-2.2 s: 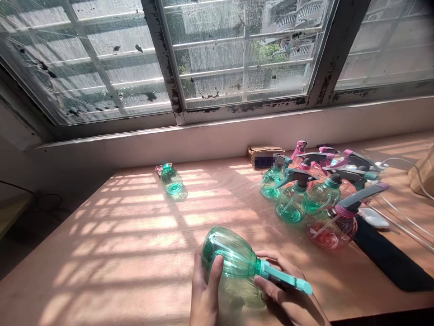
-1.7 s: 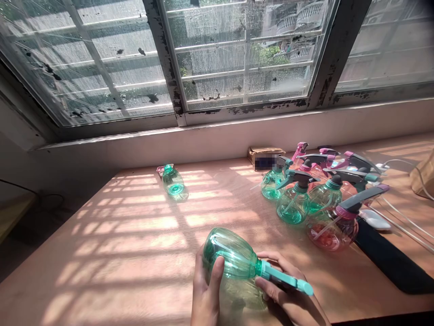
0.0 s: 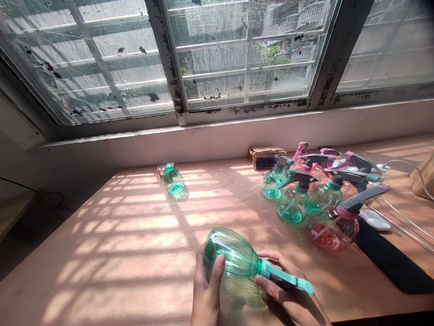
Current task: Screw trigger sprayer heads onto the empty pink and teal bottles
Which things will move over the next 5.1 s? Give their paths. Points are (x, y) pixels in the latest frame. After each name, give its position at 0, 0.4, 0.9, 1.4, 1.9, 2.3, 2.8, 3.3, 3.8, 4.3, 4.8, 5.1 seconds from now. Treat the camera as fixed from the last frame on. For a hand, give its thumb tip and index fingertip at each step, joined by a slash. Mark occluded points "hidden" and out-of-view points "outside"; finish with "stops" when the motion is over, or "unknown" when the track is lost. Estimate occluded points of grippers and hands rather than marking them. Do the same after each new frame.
left hand: (219, 251)/(215, 239) (220, 251)/(215, 239) (220, 251)/(214, 237) (219, 251)/(214, 238) (220, 251)/(215, 238) (221, 250)/(214, 237) (221, 250)/(214, 236) (221, 249)/(215, 237) (221, 248)/(216, 236) (222, 250)/(218, 239) (227, 255)/(218, 235) (228, 257)/(220, 237)

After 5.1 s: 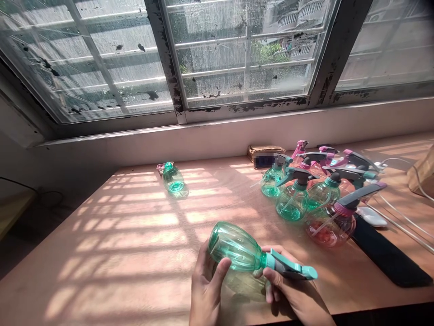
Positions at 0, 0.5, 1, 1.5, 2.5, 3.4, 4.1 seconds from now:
teal spray bottle with trigger head: (241, 249) (241, 249) (245, 255) (265, 259) (263, 202) (267, 198) (267, 198)
left hand: (227, 252)/(219, 234) (226, 250)/(219, 232) (221, 253)/(213, 232) (239, 262)/(242, 243) (230, 257)/(229, 242) (254, 203)/(253, 195) (242, 184)/(239, 178)
right hand: (260, 265)/(255, 256) (265, 261)/(256, 246) (263, 278)/(262, 271) (263, 274)/(259, 245) (247, 210)/(278, 192) (262, 248)/(265, 232) (257, 250)/(253, 239)

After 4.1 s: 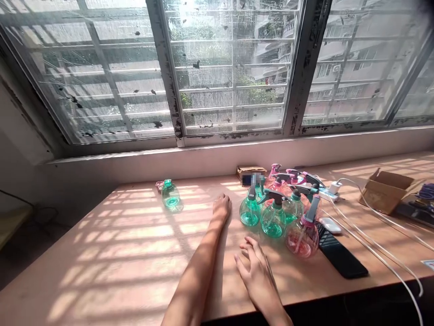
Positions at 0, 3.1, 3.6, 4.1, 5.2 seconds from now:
teal plastic bottle: (171, 197) hidden (175, 197) (182, 203) (215, 251)
grey and teal trigger sprayer head: hidden hidden hidden (216, 236) (221, 226)
black smartphone: (339, 254) (339, 254) (339, 254) (339, 254) (335, 246)
right hand: (240, 256)/(238, 248) (223, 202)/(228, 198) unknown

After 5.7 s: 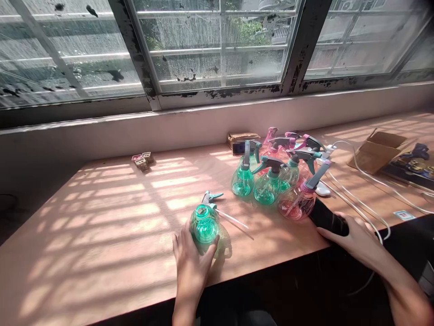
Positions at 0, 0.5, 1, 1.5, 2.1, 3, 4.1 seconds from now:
black smartphone: (324, 214) (328, 221) (332, 228) (330, 224) (334, 234) hidden hidden

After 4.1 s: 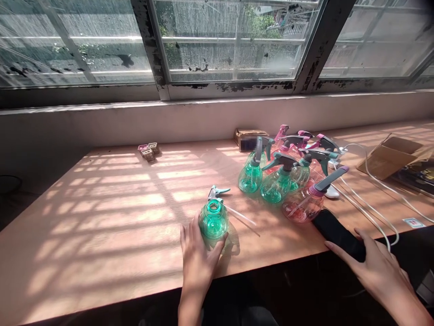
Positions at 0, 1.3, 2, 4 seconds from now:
teal plastic bottle: (214, 221) (198, 219) (206, 219) (216, 224)
grey and teal trigger sprayer head: (216, 193) (215, 197) (247, 205) hidden
left hand: (222, 232)/(202, 212) (211, 226)/(184, 207) (214, 228)/(193, 205) (210, 241)/(206, 213)

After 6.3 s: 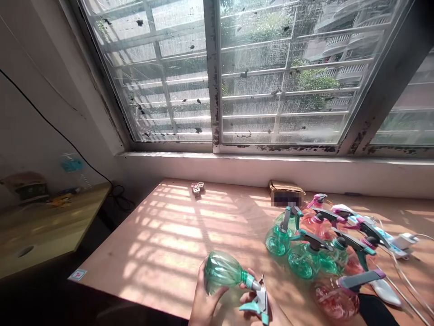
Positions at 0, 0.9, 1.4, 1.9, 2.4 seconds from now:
teal plastic bottle: (224, 272) (232, 264) (236, 263) (233, 267) (236, 267)
grey and teal trigger sprayer head: (260, 293) (266, 289) (267, 289) (265, 292) (269, 297)
left hand: (224, 283)/(210, 258) (230, 278)/(218, 248) (232, 276)/(223, 249) (221, 265)/(222, 254) (228, 272)/(227, 256)
right hand: (251, 316)/(243, 282) (251, 281)/(250, 274) (253, 282)/(253, 279) (250, 283)/(252, 278) (254, 292)/(256, 277)

